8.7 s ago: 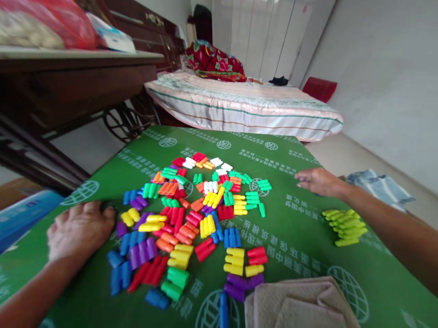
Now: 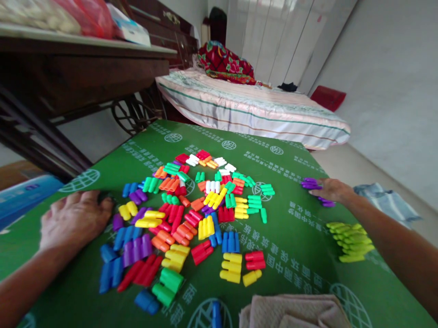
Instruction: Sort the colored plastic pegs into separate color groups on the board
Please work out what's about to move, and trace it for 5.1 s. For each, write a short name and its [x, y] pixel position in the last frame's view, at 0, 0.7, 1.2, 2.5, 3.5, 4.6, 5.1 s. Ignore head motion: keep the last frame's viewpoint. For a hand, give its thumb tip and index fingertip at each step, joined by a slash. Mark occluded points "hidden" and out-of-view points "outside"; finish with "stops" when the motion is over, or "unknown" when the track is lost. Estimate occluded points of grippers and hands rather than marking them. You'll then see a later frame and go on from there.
purple four-peg block: [137, 250] [137, 250] [137, 250] [137, 250] hidden [327, 191] [321, 190]
left hand: [112, 196]/[98, 196] [111, 196]/[97, 196] [112, 195]/[98, 193] [104, 207]/[100, 206] [99, 212]/[98, 208] unknown
right hand: [311, 191]/[315, 187] [301, 181]/[305, 176] [303, 188]/[304, 184] [214, 280]/[212, 287] unknown

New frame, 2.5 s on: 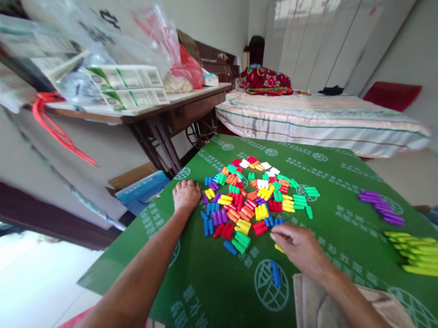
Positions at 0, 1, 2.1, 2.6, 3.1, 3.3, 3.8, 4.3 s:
purple four-peg block: [220, 217] hidden [381, 193] [374, 193] [374, 196] stops

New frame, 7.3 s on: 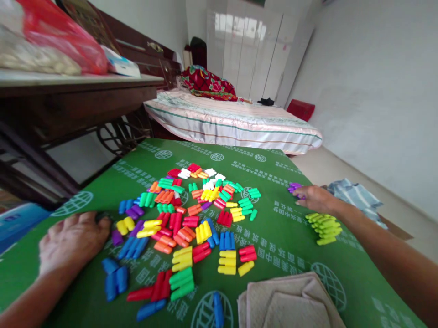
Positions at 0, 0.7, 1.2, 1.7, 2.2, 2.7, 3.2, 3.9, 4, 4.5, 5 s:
short purple two-peg block: [117, 238] [117, 238] [117, 238] [117, 238] [117, 238] [117, 238] [117, 238] [107, 240] [109, 237] [190, 194] [281, 190]
single purple peg: [206, 206] [206, 206] [205, 213] [259, 205] hidden hidden hidden hidden hidden hidden hidden
left hand: [103, 215]/[94, 217] [102, 226]/[97, 225] [102, 227]/[96, 227] [103, 222]/[94, 223] [104, 218]/[94, 218] [103, 216]/[94, 216] [98, 232]/[97, 228] [114, 242]/[108, 253] [111, 243]/[104, 256] [189, 198]/[183, 203] [280, 192]/[278, 193]
right hand: [297, 203]/[293, 198] [212, 240]/[212, 243] [207, 215]/[207, 215] [259, 206]/[261, 208] [287, 208]/[284, 209] [280, 207]/[281, 208] [261, 222]/[261, 219] [258, 223]/[257, 227] [257, 221]/[256, 225] [256, 216]/[252, 219] [254, 215]/[248, 214]

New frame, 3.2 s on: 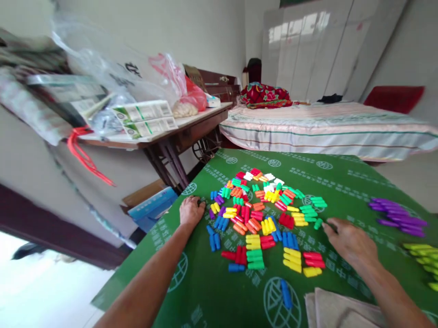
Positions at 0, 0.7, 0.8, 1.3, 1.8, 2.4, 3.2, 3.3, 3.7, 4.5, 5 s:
short purple two-peg block: [211, 214] [209, 208] [210, 206] [259, 186] [357, 197] [373, 200] hidden hidden hidden hidden hidden
purple two-peg block: [219, 200] [219, 200] [219, 200] [219, 200] [219, 200] [219, 200] [219, 200] [219, 200] [219, 200] [217, 195] [234, 183]
left hand: [204, 202]/[202, 201] [213, 210]/[209, 216] [212, 210]/[209, 217] [259, 189]/[254, 193] [356, 199]/[353, 200] [368, 202]/[367, 204] [347, 193]/[347, 194] [342, 192]/[341, 192] [222, 188]/[222, 191] [218, 203]/[218, 200] [239, 187]/[237, 189]
right hand: [328, 226]/[327, 224] [324, 227]/[322, 230] [323, 224]/[321, 228] [321, 218]/[317, 221] [318, 217]/[312, 215] [310, 214]/[305, 202] [318, 219]/[313, 219] [319, 220]/[314, 221] [320, 223]/[315, 225] [319, 221]/[315, 224] [318, 218]/[315, 221]

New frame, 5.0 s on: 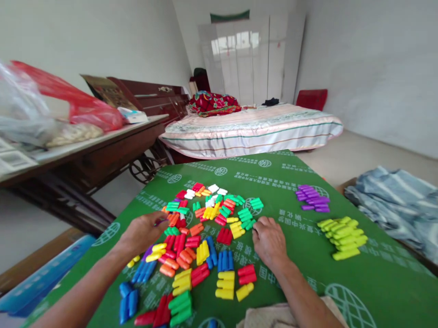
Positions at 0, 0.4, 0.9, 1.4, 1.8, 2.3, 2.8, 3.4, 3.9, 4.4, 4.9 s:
purple two-peg block: [158, 221] [223, 209] [283, 198] [296, 201] [300, 200] [303, 200] [304, 200] [307, 207] stops
long purple peg: [149, 251] [149, 251] [149, 251] [149, 251] [149, 251] [149, 251] [149, 251] [149, 251] [149, 251] [154, 245] [159, 239]
left hand: [167, 223]/[167, 225] [253, 205]/[253, 207] [284, 208]/[281, 205] [293, 207]/[290, 202] [296, 208]/[296, 205] [300, 208]/[301, 207] [307, 206]/[302, 206] [264, 204]/[263, 199] [151, 254]/[151, 253] [157, 261]/[152, 260] [160, 261]/[156, 263]
right hand: [257, 230]/[255, 234] [256, 230]/[254, 232] [255, 228]/[251, 227] [254, 227]/[249, 217] [252, 227]/[249, 217] [254, 225]/[251, 217] [254, 224]/[251, 217] [258, 231]/[255, 233] [260, 235]/[259, 237] stops

